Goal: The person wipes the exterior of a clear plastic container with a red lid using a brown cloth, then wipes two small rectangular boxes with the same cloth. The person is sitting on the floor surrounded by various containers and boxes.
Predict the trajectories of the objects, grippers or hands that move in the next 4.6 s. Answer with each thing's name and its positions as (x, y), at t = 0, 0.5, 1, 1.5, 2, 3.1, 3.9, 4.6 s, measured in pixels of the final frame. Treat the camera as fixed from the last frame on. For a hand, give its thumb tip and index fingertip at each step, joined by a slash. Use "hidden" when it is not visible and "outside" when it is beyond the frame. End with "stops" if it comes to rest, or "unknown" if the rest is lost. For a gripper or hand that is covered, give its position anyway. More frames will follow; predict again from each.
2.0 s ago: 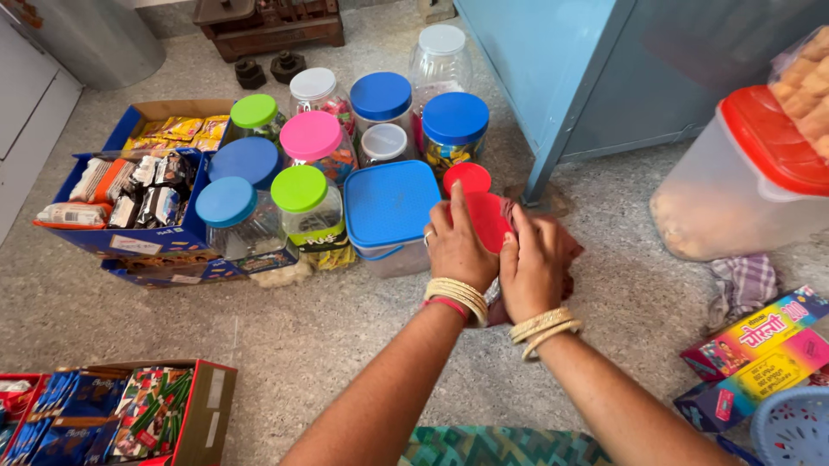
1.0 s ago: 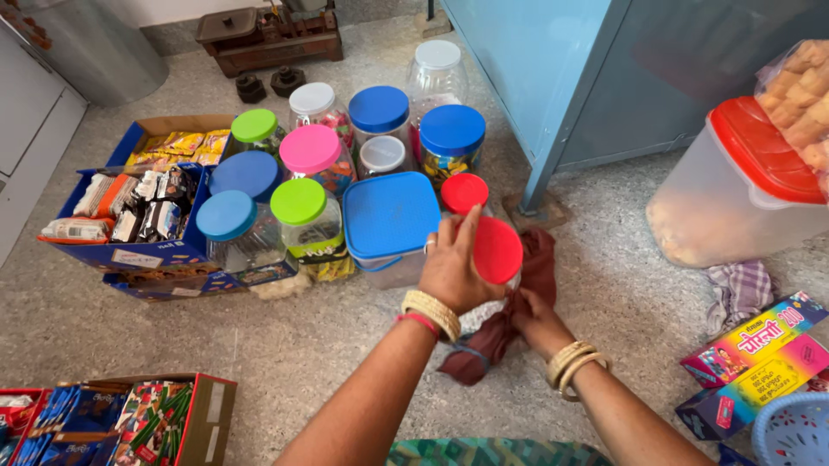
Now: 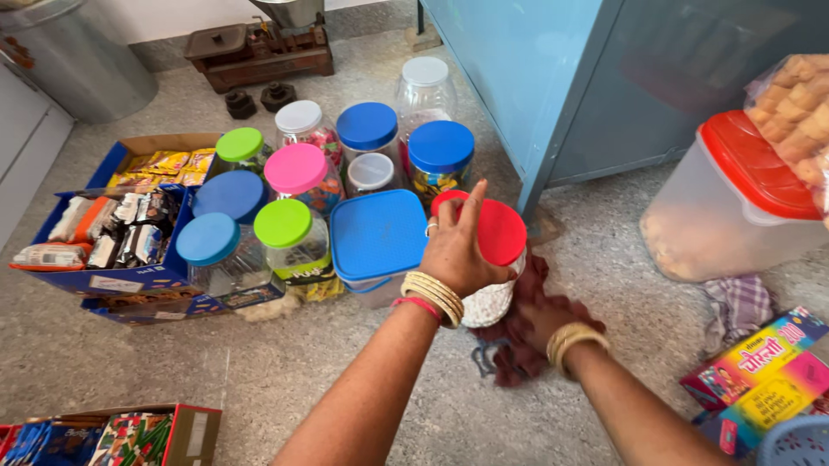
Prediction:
clear plastic jar with red lid and pale candies: (492, 259) (480, 250) (471, 234) (465, 229) stops
brown cloth: (528, 330) (505, 337) (500, 323) (496, 312) (497, 311) (522, 313) (609, 335) (575, 322)
left hand: (511, 281)/(476, 180) (497, 272)/(475, 182) (488, 261)/(448, 169) (435, 288)/(413, 207) (426, 274)/(416, 210) (541, 359)/(530, 295) (668, 415)/(660, 413) (634, 361)/(620, 342)
right hand: (526, 331)/(518, 305) (476, 313)/(500, 283) (468, 295)/(496, 276) (466, 282)/(491, 259) (466, 280)/(492, 255) (514, 310)/(515, 313) (717, 371)/(726, 364) (651, 347)/(698, 333)

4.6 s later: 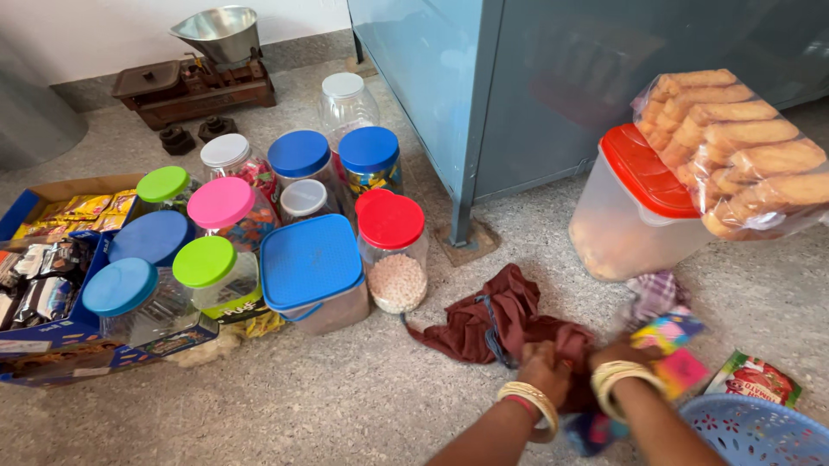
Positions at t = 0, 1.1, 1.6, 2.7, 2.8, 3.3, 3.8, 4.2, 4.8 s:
brown cloth: (518, 330) (424, 379) (426, 376) (376, 426) (367, 401) (317, 311) (359, 317) (336, 308) (329, 299)
long rainbow-coloured box: (654, 340) (442, 362) (412, 347) (322, 367) (307, 349) (275, 290) (250, 294) (257, 282) (235, 249)
long rainbow-coloured box: (654, 386) (454, 421) (481, 421) outside stops
left hand: (567, 362)/(555, 345) (412, 400)/(389, 361) (398, 388)/(373, 354) (346, 357)/(340, 342) (342, 348)/(337, 322) (324, 286)/(290, 251) (314, 270)/(316, 268) (311, 268)/(295, 263) (292, 267)/(322, 252)
right hand: (590, 347)/(630, 330) (436, 369)/(466, 373) (461, 333)/(490, 315) (394, 410)/(389, 394) (372, 367)/(360, 353) (291, 231)/(307, 193) (356, 266)/(351, 258) (292, 312)/(320, 252) (316, 282)/(338, 233)

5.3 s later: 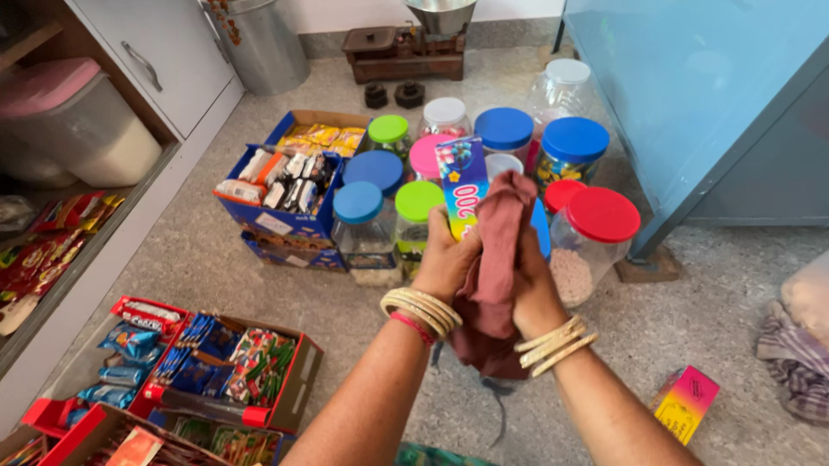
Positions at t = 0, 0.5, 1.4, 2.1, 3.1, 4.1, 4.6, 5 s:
brown cloth: (495, 276) (470, 306) (487, 309) (502, 292) (501, 256) (507, 259) (524, 294) (524, 306)
long rainbow-coloured box: (464, 201) (408, 189) (460, 204) (492, 210) (455, 208) (479, 170) (477, 155) (488, 150)
left hand: (485, 222)/(466, 210) (394, 175)/(401, 170) (441, 212)/(452, 209) (490, 228)/(491, 235) (465, 215)/(480, 208) (482, 190)/(473, 172) (512, 213)/(468, 172) (513, 209)/(466, 151)
right hand: (486, 260)/(501, 218) (485, 279)/(478, 253) (482, 251)/(483, 237) (541, 208)/(516, 200) (482, 221)/(486, 189) (505, 205)/(497, 179) (558, 221)/(533, 212) (545, 216)/(552, 215)

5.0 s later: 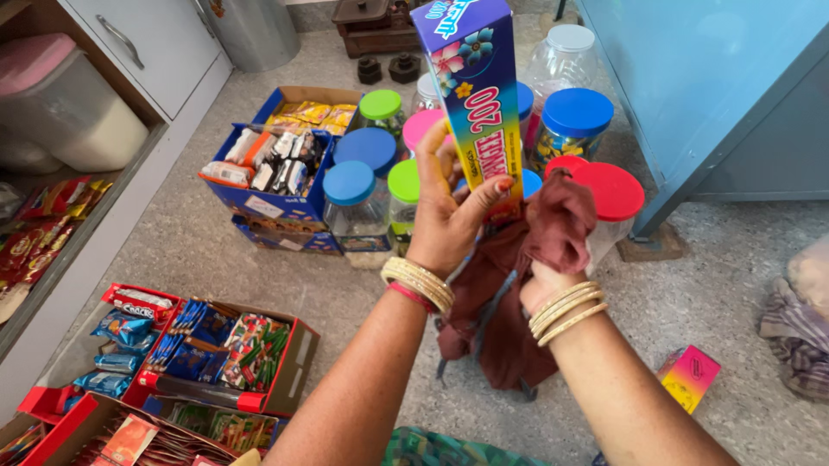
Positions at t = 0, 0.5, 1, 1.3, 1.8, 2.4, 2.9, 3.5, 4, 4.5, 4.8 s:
brown cloth: (521, 285) (532, 212) (486, 274) (520, 282) (604, 242) (609, 232) (561, 246) (519, 237) (506, 279) (511, 287) (519, 292)
long rainbow-coloured box: (479, 116) (515, 212) (447, 171) (506, 185) (540, 237) (521, 246) (522, 224) (498, 153) (443, 153) (460, 189) (484, 188)
left hand: (507, 182)/(456, 118) (507, 255)/(511, 244) (475, 214)/(444, 192) (493, 247)/(490, 211) (505, 252)/(538, 261) (489, 239)/(525, 262) (485, 220)/(523, 243) (482, 208)/(485, 201) (478, 201)/(459, 194) (470, 205)/(482, 196) (485, 214)/(512, 205)
right hand: (543, 189)/(551, 188) (574, 150)/(575, 123) (523, 242)/(500, 214) (533, 198)/(536, 192) (600, 166)/(568, 147) (610, 145)/(586, 126) (555, 157)/(548, 155) (509, 181)/(513, 174) (531, 219)/(533, 205) (557, 216)/(527, 212) (587, 218)/(549, 217)

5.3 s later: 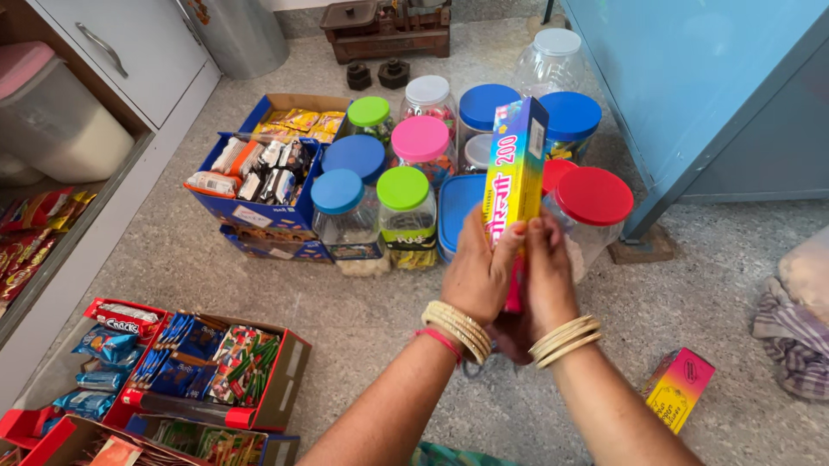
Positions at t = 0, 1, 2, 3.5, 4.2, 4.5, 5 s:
brown cloth: (513, 330) (473, 324) (478, 330) (478, 351) (481, 358) (502, 362) (482, 335)
long rainbow-coloured box: (513, 194) (477, 190) (478, 222) (463, 221) (442, 251) (489, 219) (481, 199)
left hand: (516, 233)/(483, 203) (481, 218)/(456, 211) (452, 222)/(483, 236) (468, 214)/(460, 206) (401, 190)/(369, 181) (493, 248)/(468, 222) (466, 228)/(458, 209)
right hand: (544, 218)/(524, 204) (485, 251)/(508, 212) (483, 235)/(518, 188) (500, 276)/(489, 273) (500, 293)/(494, 293) (516, 275)/(510, 279) (481, 266)/(486, 241)

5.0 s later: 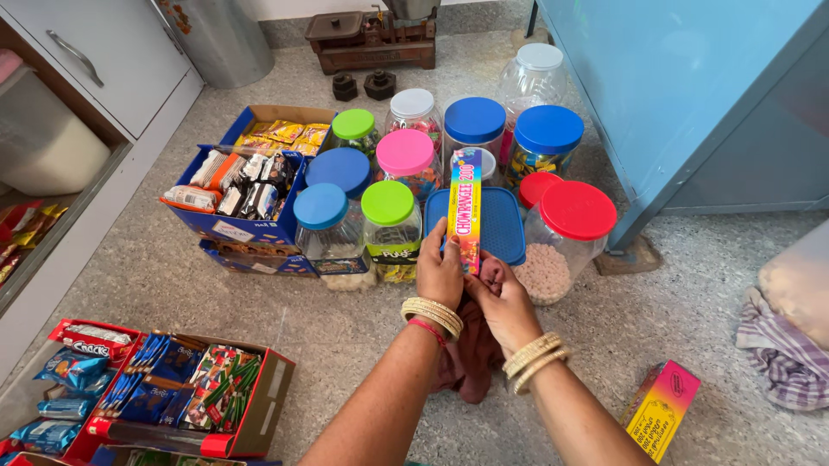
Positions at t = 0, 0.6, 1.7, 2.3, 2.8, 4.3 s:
brown cloth: (469, 349) (473, 353) (486, 357) (507, 380) (527, 384) (586, 268)
long rainbow-coloured box: (657, 418) (657, 418) (657, 418) (673, 385) (663, 372) (543, 380)
left hand: (451, 240)/(443, 220) (452, 250)/(437, 224) (563, 355)/(570, 359) (623, 400)/(616, 402) (618, 391)/(618, 397) (547, 310)/(550, 301)
right hand: (467, 278)/(472, 252) (467, 275)/(467, 247) (569, 350)/(582, 340) (618, 392)/(681, 379) (648, 380)/(703, 367) (627, 214)/(618, 198)

